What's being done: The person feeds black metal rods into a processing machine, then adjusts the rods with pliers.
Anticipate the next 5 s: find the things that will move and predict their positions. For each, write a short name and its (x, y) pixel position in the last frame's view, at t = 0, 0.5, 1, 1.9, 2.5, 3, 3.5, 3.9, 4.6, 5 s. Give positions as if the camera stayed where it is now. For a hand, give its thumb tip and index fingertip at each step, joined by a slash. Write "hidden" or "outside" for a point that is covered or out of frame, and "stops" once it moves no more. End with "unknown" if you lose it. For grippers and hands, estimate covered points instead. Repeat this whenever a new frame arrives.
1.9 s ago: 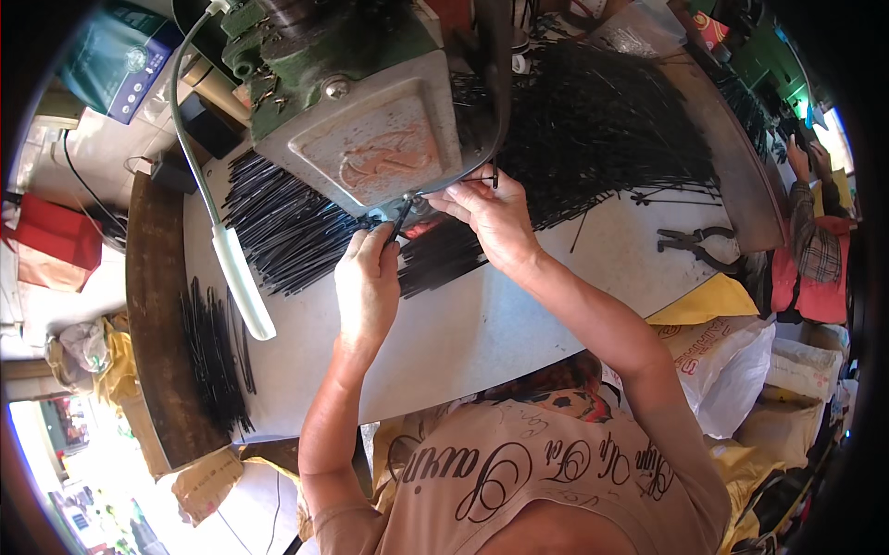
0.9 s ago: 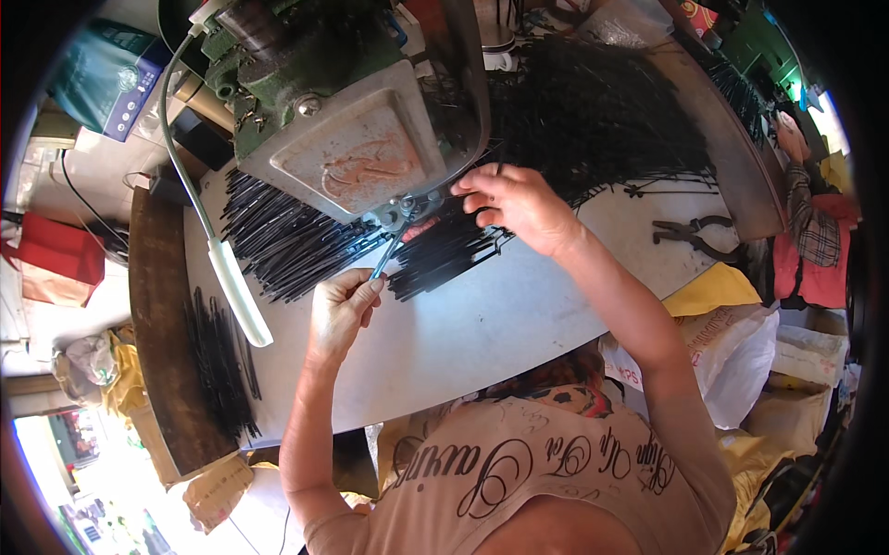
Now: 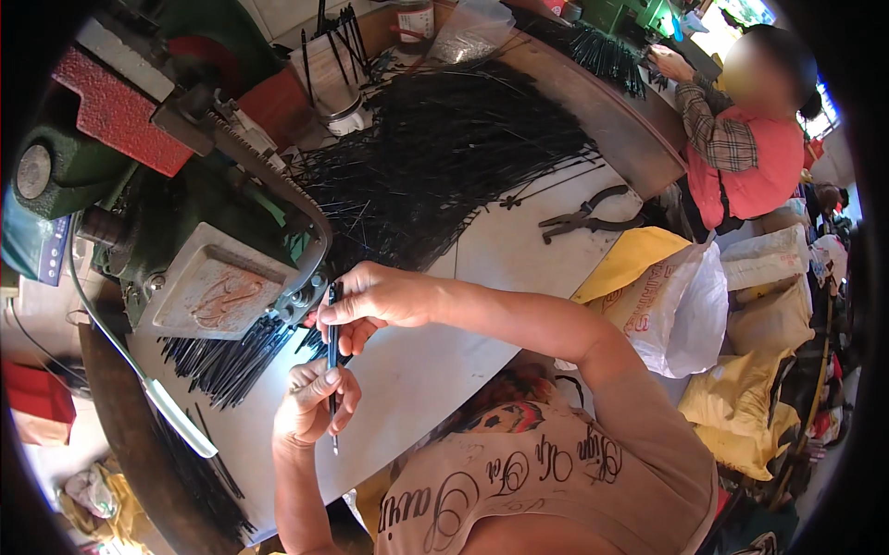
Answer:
hinged black metal rib assembly: (333, 354) (303, 296) (291, 306) (289, 311) (278, 310) (326, 375) (319, 386) stops
thin black metal rod: hidden hidden hidden hidden hidden hidden (407, 314) (402, 314) (395, 321) (376, 343)
left hand: (331, 367)/(342, 390) (368, 360)/(350, 343) (268, 307)/(285, 308) (267, 307)/(288, 309) (265, 312)/(283, 312) (293, 326)/(298, 327) (306, 327)/(301, 319) (305, 327)/(299, 313) (305, 326)/(305, 328) (305, 317)/(304, 321)
right hand: (323, 314)/(317, 326) (337, 239)/(329, 246) (326, 244)/(319, 250) (332, 244)/(320, 254) (412, 217)/(408, 207) (425, 213)/(411, 208) (315, 297)/(317, 299) (308, 292)/(310, 299) (312, 292)/(319, 303) (307, 298)/(312, 310)

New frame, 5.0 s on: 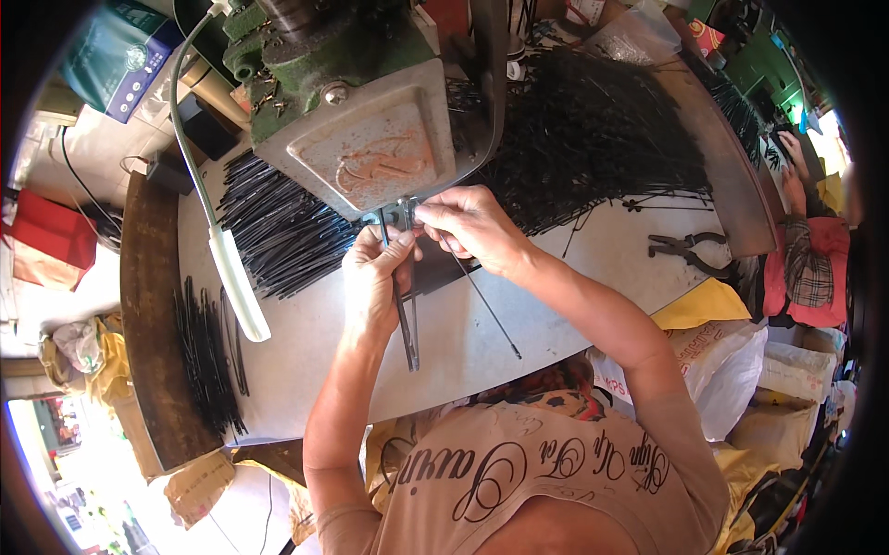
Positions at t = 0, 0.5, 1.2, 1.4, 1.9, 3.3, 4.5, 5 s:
hinged black metal rib assembly: (399, 298) (406, 299) (388, 311) (297, 363) (256, 375) stops
thin black metal rod: (472, 283) (456, 284) (419, 321) (320, 365) hidden hidden hidden hidden
black metal channel rod: hidden hidden hidden hidden (404, 253) (389, 228) (391, 225) (403, 222)
left hand: (408, 231)/(404, 234) (410, 227)/(397, 232) (387, 230)/(374, 232) (306, 300)/(294, 291) (423, 273)/(425, 267) (383, 238)/(384, 225) (389, 233)/(391, 218) (400, 228)/(399, 223)
right hand: (420, 212)/(418, 227) (415, 210)/(414, 225) (512, 176)/(508, 182) (529, 199)/(529, 203) (515, 234)/(513, 229) (433, 219)/(432, 225) (426, 216)/(425, 226) (465, 247)/(467, 244)

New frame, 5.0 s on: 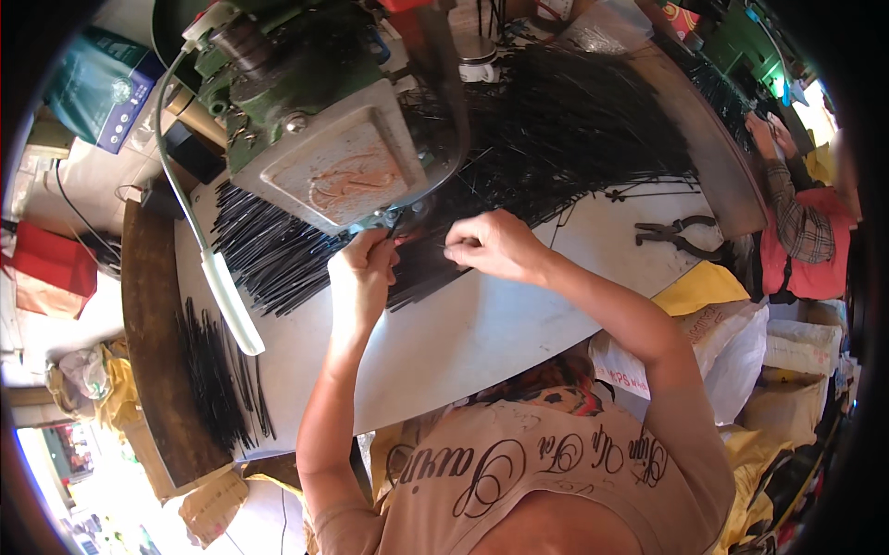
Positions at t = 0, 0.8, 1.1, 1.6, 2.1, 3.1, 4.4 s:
black pliers: (671, 233) (671, 233) (671, 233) (671, 233) (671, 233) (671, 233) (667, 251)
black metal channel rod: (389, 233) (456, 284) (449, 282) (441, 290) (455, 289) (458, 266) (490, 275)
thin hooked metal wire: hidden (498, 265) (473, 268) (461, 289) (465, 282) (474, 262) hidden
left hand: (387, 239)/(385, 234) (457, 277)/(465, 267) (445, 266)/(458, 258) (431, 272)/(441, 263) (437, 269)/(452, 261) (458, 266)/(468, 262) (483, 286)/(493, 293)
right hand: (452, 252)/(454, 249) (630, 250)/(629, 237) (502, 270)/(493, 255) (481, 295)/(479, 285) (476, 291)/(483, 284) (477, 291)/(483, 288) (674, 263)/(667, 237)

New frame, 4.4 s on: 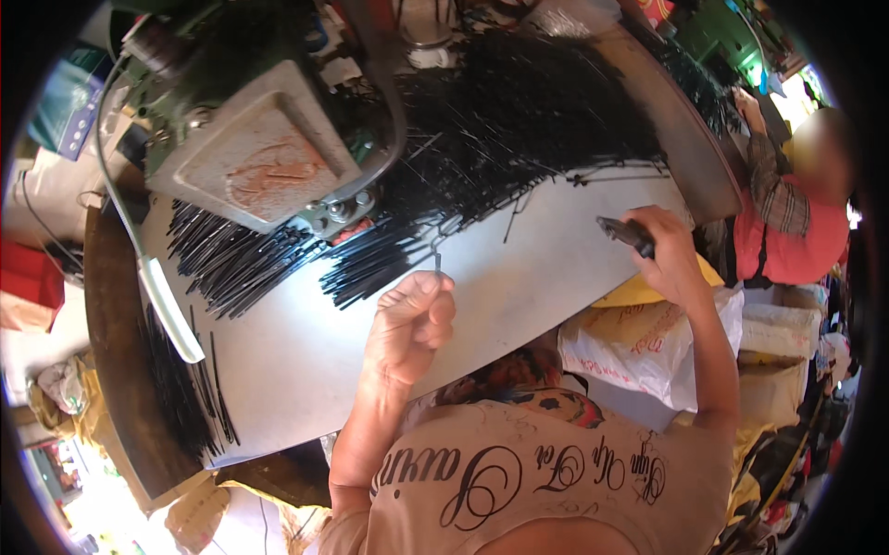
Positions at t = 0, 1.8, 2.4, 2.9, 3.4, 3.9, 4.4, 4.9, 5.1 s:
black pliers: (633, 236) (510, 279) (521, 273) (599, 233) (605, 225) (612, 215) stops
black metal channel rod: (438, 266) (465, 321) (481, 301) (391, 262) (374, 250) (333, 258) (349, 287) (363, 299) (366, 292)
thin hooked metal wire: hidden hidden hidden hidden hidden (360, 294) (367, 292) (381, 294) (395, 315)
left hand: (431, 278)/(442, 285) (453, 313)/(450, 327) (462, 298)/(467, 305) (380, 263)/(394, 272) (369, 255)/(379, 257) (328, 252)/(336, 248) (324, 264)/(333, 253) (346, 270)/(352, 262) (357, 271)/(363, 266)
right hand: (642, 249)/(633, 221) (544, 261)/(527, 237) (573, 276)/(533, 231) (626, 251)/(614, 213) (576, 225)/(571, 198) (362, 310)/(381, 326) (387, 314)/(421, 324) (400, 307)/(410, 311) (383, 290)/(388, 291)

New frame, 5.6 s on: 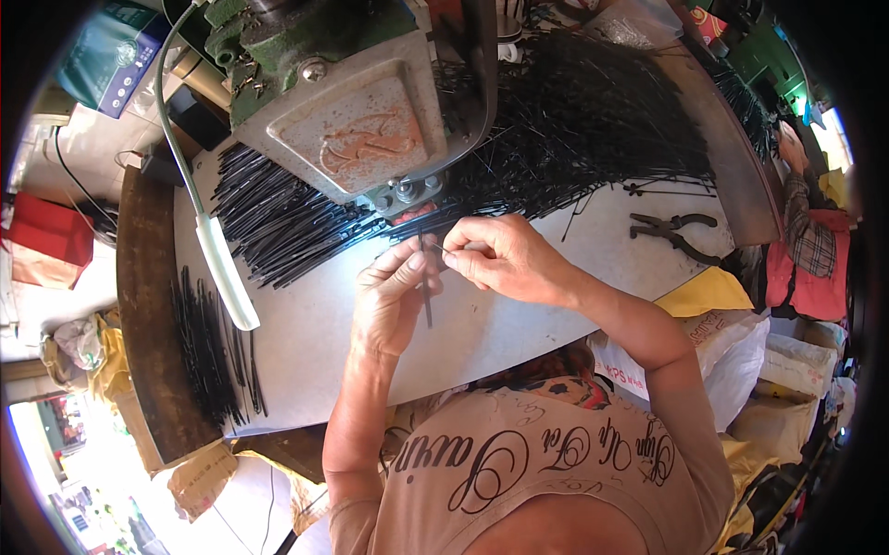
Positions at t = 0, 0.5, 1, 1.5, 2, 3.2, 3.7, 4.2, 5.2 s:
black metal channel rod: (425, 280) (424, 277) (426, 275) (425, 260) (430, 246) (425, 255) (432, 251) (435, 252) (449, 261)
thin hooked metal wire: (444, 251) (442, 257) (443, 257) (443, 257) (448, 254) (447, 263) (456, 257) (455, 264) (461, 262)
left hand: (418, 252)/(425, 238) (421, 258)/(430, 244) (421, 257)/(432, 243) (423, 251)/(433, 240) (424, 249)/(435, 245) (418, 243)/(435, 284) (422, 251)/(440, 263) (432, 261)/(443, 256) (440, 274)/(440, 264)
right hand: (454, 255)/(456, 259) (456, 267)/(459, 267) (454, 264)/(456, 265) (457, 268)/(459, 264) (463, 266)/(465, 259) (475, 277)/(467, 265) (477, 271)/(479, 266) (469, 272)/(474, 266) (492, 281)/(499, 280)

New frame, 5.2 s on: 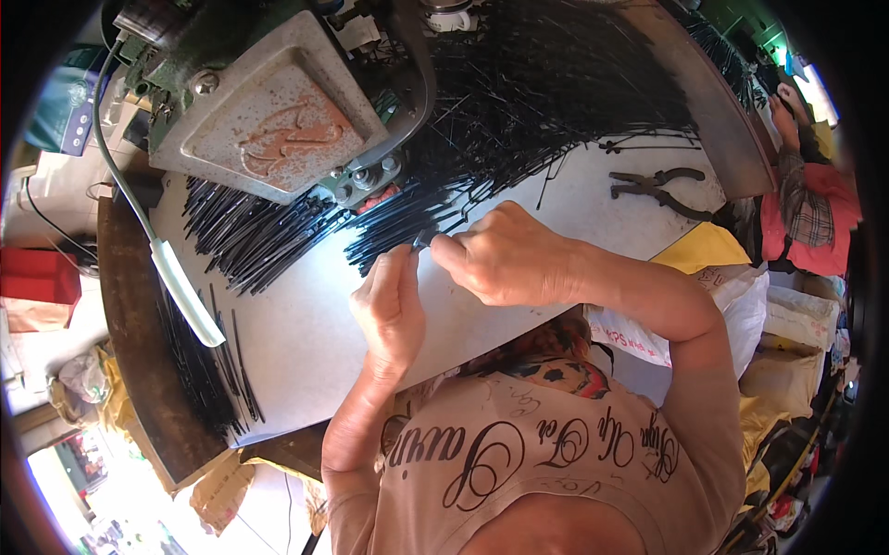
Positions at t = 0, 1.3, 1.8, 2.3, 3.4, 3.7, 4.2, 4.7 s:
black metal channel rod: (418, 246) (415, 248) (415, 275) (392, 262) (377, 259) (374, 238) (381, 240) (383, 238)
thin hooked metal wire: (429, 246) (430, 244) (433, 267) (414, 250) (394, 225) (395, 216) (393, 228) (396, 226)
left hand: (410, 260)/(408, 250) (405, 253)/(405, 249) (403, 278)/(405, 275) (395, 262)/(396, 268) (380, 234)/(387, 229) (377, 232)/(385, 219) (384, 235)/(384, 225) (390, 238)/(382, 223)
right hand: (465, 262)/(471, 260) (456, 245)/(473, 241) (446, 268)/(452, 267) (427, 245)/(436, 253) (406, 229)/(408, 243) (407, 225)/(408, 234) (405, 238)/(407, 241) (410, 236)/(412, 237)

